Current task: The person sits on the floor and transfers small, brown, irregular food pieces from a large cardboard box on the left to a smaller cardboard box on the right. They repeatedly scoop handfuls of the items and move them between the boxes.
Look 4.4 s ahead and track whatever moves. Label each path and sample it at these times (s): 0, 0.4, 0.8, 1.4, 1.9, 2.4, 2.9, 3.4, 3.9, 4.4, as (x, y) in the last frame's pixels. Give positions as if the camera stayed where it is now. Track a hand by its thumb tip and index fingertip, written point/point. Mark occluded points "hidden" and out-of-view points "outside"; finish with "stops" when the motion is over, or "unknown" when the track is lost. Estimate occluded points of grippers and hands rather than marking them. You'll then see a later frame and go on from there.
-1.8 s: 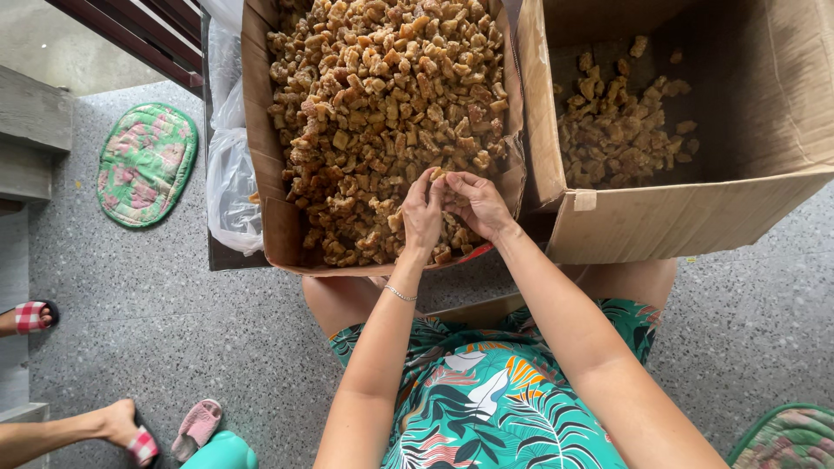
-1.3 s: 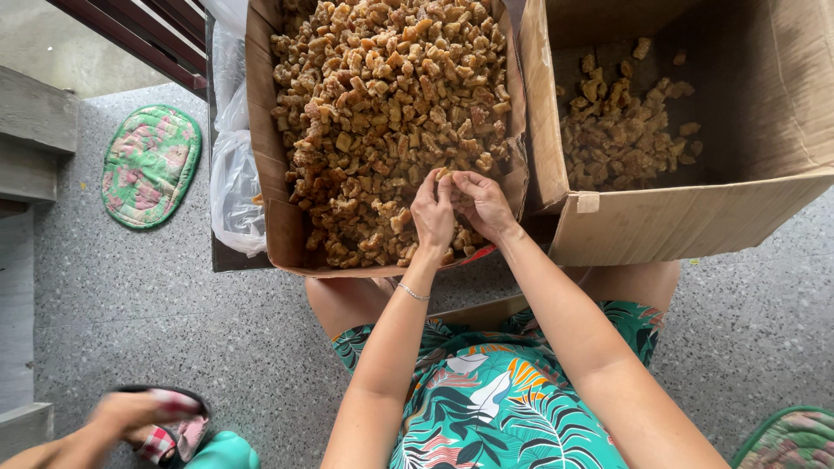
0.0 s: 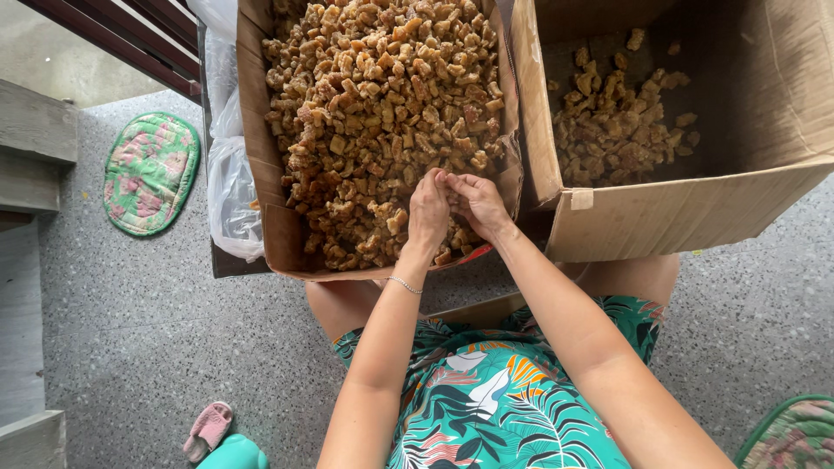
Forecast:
handful of brown fried food pieces: (444, 179) (438, 180) (447, 192) (445, 192) (444, 195) (461, 185) (460, 176) (457, 186) (484, 178) (468, 178)
left hand: (440, 173)/(441, 171) (416, 163)/(441, 173) (441, 177)/(440, 163) (414, 170)/(430, 167) (431, 170)/(434, 170) (408, 158)/(418, 167) (465, 184)/(447, 177) (441, 175)/(441, 156) (440, 218)/(453, 200) (427, 177)/(435, 165)
right hand: (454, 175)/(445, 182) (448, 179)/(442, 183) (453, 172)/(444, 180) (450, 179)/(441, 185) (439, 184)/(431, 179) (464, 165)/(459, 171) (476, 156)/(467, 165) (485, 149)/(452, 153) (501, 146)/(478, 155) (501, 145)/(461, 146)

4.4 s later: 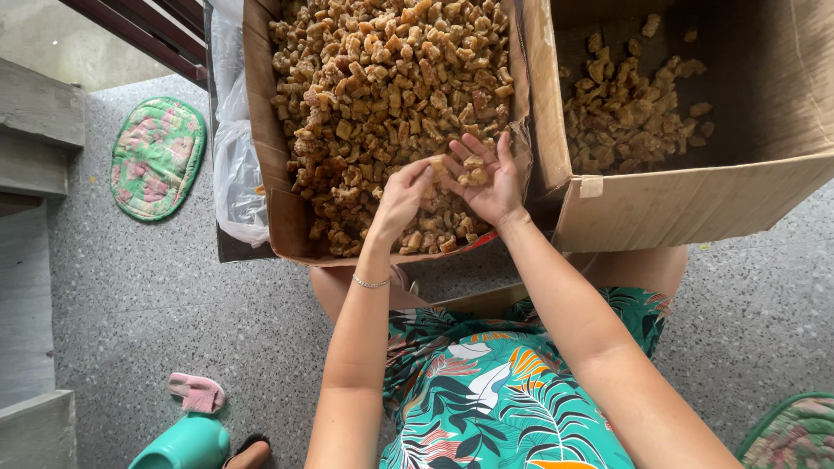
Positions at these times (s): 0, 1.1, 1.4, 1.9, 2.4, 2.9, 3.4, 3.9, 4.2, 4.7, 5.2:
handful of brown fried food pieces: (474, 171) (459, 186) (464, 183) (470, 176) hidden hidden hidden hidden hidden hidden hidden
handful of brown fried food pieces: hidden (401, 197) (413, 171) (415, 175) (430, 178) (439, 184) stops
left hand: (432, 169)/(441, 157) (407, 203)/(404, 189) (387, 173)/(403, 156) (394, 178)/(401, 163) (423, 189)/(418, 171) (440, 191)/(434, 176) (408, 180)/(415, 168) (436, 183)/(437, 178) (419, 177)/(434, 172) (428, 179)/(439, 175) (434, 180)/(436, 174)
right hand: (509, 136)/(468, 138) (456, 158)/(452, 145) (468, 147)/(454, 155) (458, 146)/(450, 140) (551, 97)/(546, 83) (450, 172)/(442, 178) (461, 165)/(449, 169) (449, 178)/(445, 174) (453, 173)/(447, 171) (456, 173)/(444, 170) (446, 181)/(439, 184)

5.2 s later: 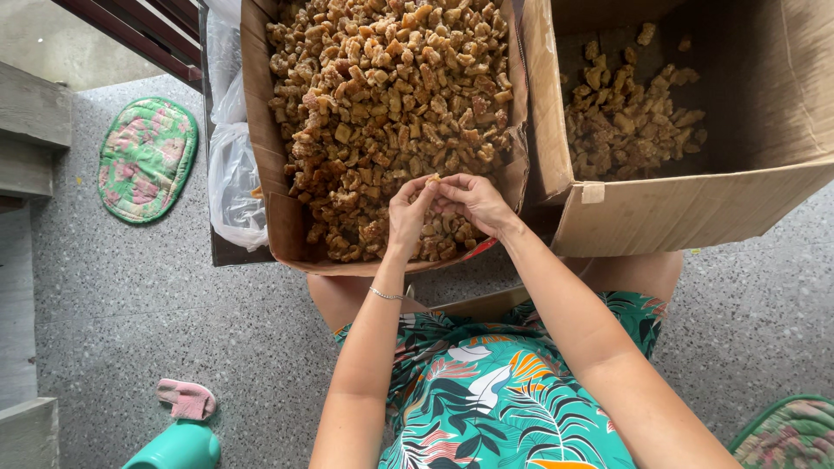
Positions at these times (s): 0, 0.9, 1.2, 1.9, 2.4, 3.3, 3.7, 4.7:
handful of brown fried food pieces: (437, 182) (450, 172) (445, 180) (449, 174) (457, 181) (459, 181) (460, 181) (424, 180)
left hand: (433, 183)/(434, 177) (443, 180)/(426, 149) (441, 182)/(437, 166) (419, 170)/(435, 169) (438, 167)/(441, 168) (437, 161)/(445, 168) (450, 166)/(452, 155) (401, 174)/(413, 168)
right hand: (445, 184)/(437, 187) (455, 175)/(456, 158) (446, 185)/(443, 171) (463, 171)/(458, 167) (471, 159)/(452, 170) (449, 182)/(437, 181) (480, 146)/(451, 156) (444, 174)/(432, 171)

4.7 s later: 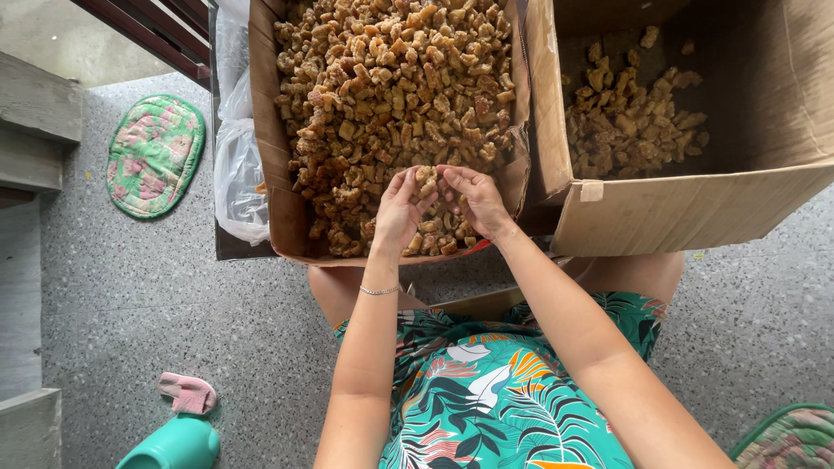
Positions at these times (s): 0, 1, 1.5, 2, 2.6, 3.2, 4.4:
handful of brown fried food pieces: (430, 180) (443, 181) (465, 185) (470, 195) (459, 189) (467, 190) hidden
left hand: (408, 173)/(420, 167) (412, 171)/(422, 177) (452, 186)/(452, 169) (418, 176)/(432, 153) (421, 174)/(430, 161) (416, 174)/(431, 165) (448, 252)/(426, 213)
right hand: (450, 173)/(438, 170) (457, 174)/(448, 158) (476, 157)/(457, 161) (469, 166)/(459, 161) (461, 168)/(448, 155) (471, 157)/(457, 164) (522, 118)/(523, 105)

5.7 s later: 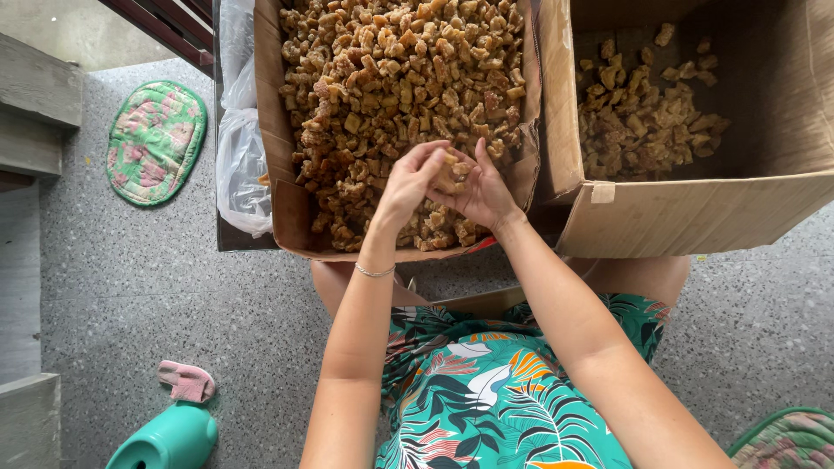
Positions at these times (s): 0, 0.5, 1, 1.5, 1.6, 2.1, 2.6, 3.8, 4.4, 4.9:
handful of brown fried food pieces: (452, 176) (462, 178) (468, 173) (461, 181) (463, 182) (481, 173) (473, 175) (464, 177) (457, 180) (455, 185)
left hand: (438, 150)/(449, 143) (437, 164)/(438, 140) (459, 188)/(460, 172) (443, 176)/(444, 158) (448, 170)/(448, 159) (450, 208)/(446, 188) (407, 207)/(412, 184) (444, 161)/(452, 155) (438, 159)/(437, 161) (420, 148)/(433, 167)
right hand: (485, 141)/(442, 150) (496, 138)/(448, 144) (505, 136)/(450, 140) (500, 135)/(445, 141) (498, 138)/(444, 147) (506, 136)/(482, 138) (496, 137)/(469, 139) (484, 141)/(450, 151) (466, 153)/(449, 161) (457, 164)/(446, 169)

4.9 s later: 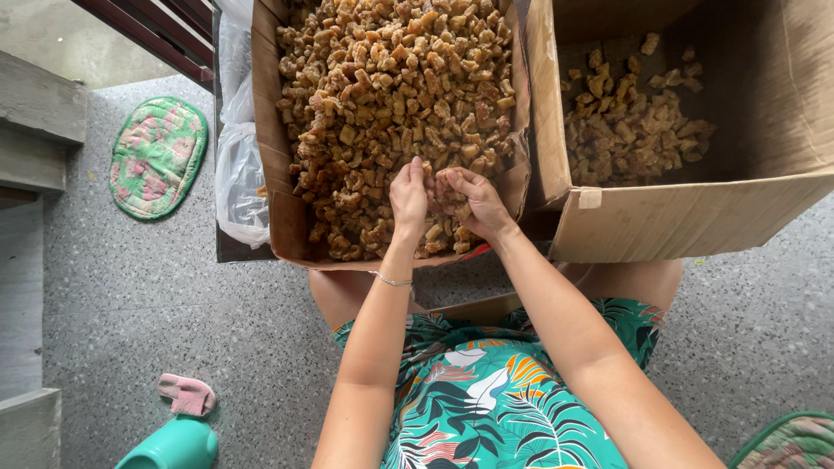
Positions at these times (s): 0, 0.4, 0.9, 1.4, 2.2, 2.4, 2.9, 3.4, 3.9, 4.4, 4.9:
handful of brown fried food pieces: (451, 193) (470, 178) (597, 116) hidden hidden hidden hidden hidden hidden hidden hidden
small brown fried food piece: hidden hidden hidden hidden hidden hidden (438, 195) (434, 193) (266, 162) (220, 182) (220, 182)
left hand: (417, 157)/(430, 175) (453, 171)/(451, 162) (410, 182)/(421, 166) (461, 175)/(455, 143) (440, 227)/(439, 213) (446, 240)/(451, 217) (434, 201)/(441, 178) (433, 195)/(435, 178) (279, 164)/(266, 153) (369, 168)/(350, 146) (401, 189)/(400, 175)
right hand: (453, 172)/(442, 177) (481, 155)/(463, 153) (654, 75)/(608, 86) (499, 137)/(506, 118) (471, 165)/(467, 169) (466, 168)/(463, 170) (470, 165)/(464, 167) (450, 180)/(445, 184) (500, 185)/(496, 183) (498, 161)/(494, 162) (453, 163)/(437, 166)

